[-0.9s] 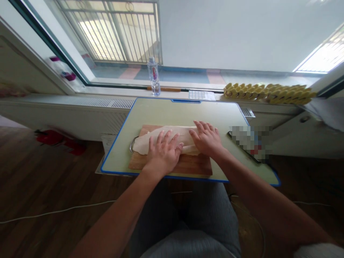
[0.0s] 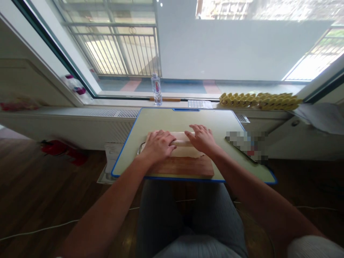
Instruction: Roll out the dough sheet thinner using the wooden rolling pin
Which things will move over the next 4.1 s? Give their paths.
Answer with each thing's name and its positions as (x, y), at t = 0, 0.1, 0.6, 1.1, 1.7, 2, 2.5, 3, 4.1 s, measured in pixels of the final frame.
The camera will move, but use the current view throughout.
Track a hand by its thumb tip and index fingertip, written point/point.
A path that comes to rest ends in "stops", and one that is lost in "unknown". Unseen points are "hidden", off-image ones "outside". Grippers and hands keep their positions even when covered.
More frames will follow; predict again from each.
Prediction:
wooden rolling pin: (180, 143) (177, 138) (174, 138) (175, 141) (177, 148) (177, 145) (176, 154) (177, 151) (174, 149)
left hand: (176, 146)/(176, 142) (172, 142)/(172, 138) (170, 127)/(169, 125) (171, 131)/(171, 127) (171, 142)/(171, 135) (171, 137)/(171, 130) (173, 152)/(172, 141) (173, 149)/(173, 140) (168, 136)/(166, 129)
right hand: (187, 131)/(189, 126) (183, 128)/(185, 124) (178, 130)/(181, 123) (177, 127)/(183, 123) (180, 138)/(184, 129) (180, 133)/(184, 125) (181, 147)/(185, 136) (181, 146)/(184, 136) (179, 138)/(182, 129)

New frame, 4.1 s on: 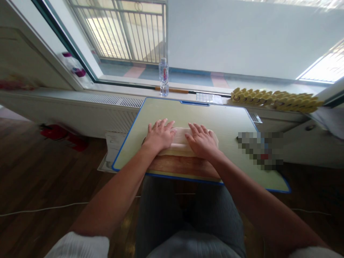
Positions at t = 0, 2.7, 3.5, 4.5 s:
wooden rolling pin: (180, 145) (183, 145) (184, 145) (184, 137)
left hand: (175, 131)/(173, 122) (177, 139)/(176, 129) (181, 140)/(179, 132) (181, 128)/(178, 125)
right hand: (187, 135)/(190, 124) (185, 129)/(187, 121) (185, 134)/(187, 124) (188, 120)/(187, 116)

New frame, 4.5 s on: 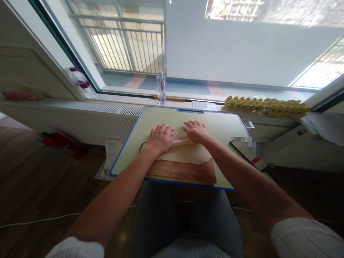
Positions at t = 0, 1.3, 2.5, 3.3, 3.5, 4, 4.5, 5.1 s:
wooden rolling pin: (180, 143) (182, 145) (187, 162) (159, 156) (152, 152) (156, 151) (181, 145) (198, 154)
dough sheet: (178, 151) (179, 153) (179, 148) (184, 151) (184, 151) (200, 155) (204, 161) (204, 161)
left hand: (177, 134)/(174, 131) (178, 137)/(177, 131) (181, 168)/(183, 156) (152, 166)/(151, 158) (145, 164)/(143, 156) (149, 161)/(148, 154) (173, 149)/(174, 142) (196, 156)/(196, 151)

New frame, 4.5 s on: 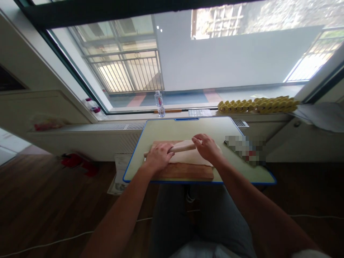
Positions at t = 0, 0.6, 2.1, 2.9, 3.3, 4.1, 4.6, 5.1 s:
wooden rolling pin: (180, 149) (196, 155) (211, 149) (211, 148) (196, 150) (189, 149) (190, 150) (189, 145)
dough sheet: (189, 156) (189, 156) (196, 155) (180, 158) (178, 158) (179, 157) stops
left hand: (173, 153)/(174, 147) (194, 157)/(194, 153) (168, 155)/(163, 158) (150, 154)/(151, 154) (147, 155)/(147, 157) (182, 140)/(182, 136) (182, 141)/(181, 142) (182, 135)/(180, 139)
right hand: (195, 139)/(193, 141) (203, 159)/(201, 154) (221, 160)/(220, 156) (222, 160)/(222, 156) (213, 156)/(210, 153) (195, 141)/(196, 136) (196, 143)/(197, 143) (195, 137)/(199, 138)

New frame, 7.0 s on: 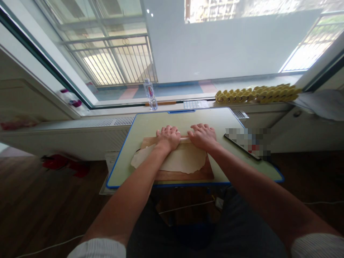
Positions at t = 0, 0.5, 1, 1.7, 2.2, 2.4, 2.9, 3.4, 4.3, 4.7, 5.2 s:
wooden rolling pin: (185, 140) (186, 142) (185, 136) (186, 142) (185, 136) (185, 138) (190, 154) (185, 154) (182, 154) (176, 162) (188, 152)
left hand: (178, 132)/(177, 132) (179, 136)/(178, 135) (178, 127)/(178, 125) (181, 137)/(178, 132) (180, 126)/(178, 123) (181, 129)/(178, 126) (183, 159)/(181, 147) (176, 143)/(175, 143) (177, 143)/(176, 135) (171, 152)/(171, 143) (181, 143)/(179, 137)
right hand: (190, 131)/(192, 128) (192, 135)/(193, 133) (185, 126)/(190, 123) (188, 136)/(192, 135) (185, 125)/(189, 122) (186, 128)/(190, 124) (194, 160)/(196, 146) (193, 159)/(192, 153) (181, 140)/(182, 137) (179, 164)/(180, 156) (199, 156)/(196, 152)

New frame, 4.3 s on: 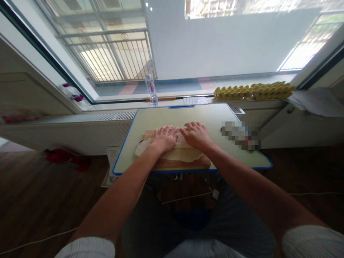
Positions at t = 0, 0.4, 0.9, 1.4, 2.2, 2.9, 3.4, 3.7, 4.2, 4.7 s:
wooden rolling pin: (182, 145) (177, 151) (187, 143) (186, 141) (191, 149) (192, 147) (191, 144) (189, 140) (194, 149) (197, 160)
left hand: (177, 135)/(176, 128) (172, 143)/(172, 135) (181, 135)/(179, 129) (182, 128)/(177, 124) (185, 140)/(182, 132) (187, 139)/(184, 131) (187, 134)/(184, 128) (185, 128)/(182, 122) (190, 141)/(185, 133) (194, 158)/(190, 143)
right hand: (181, 132)/(182, 130) (179, 152)/(180, 146) (198, 146)/(194, 143) (192, 132)/(193, 125) (195, 142)/(200, 134) (196, 140)/(201, 130) (194, 135)/(197, 129) (191, 129)/(196, 122) (196, 142)/(200, 133) (202, 160)/(204, 146)

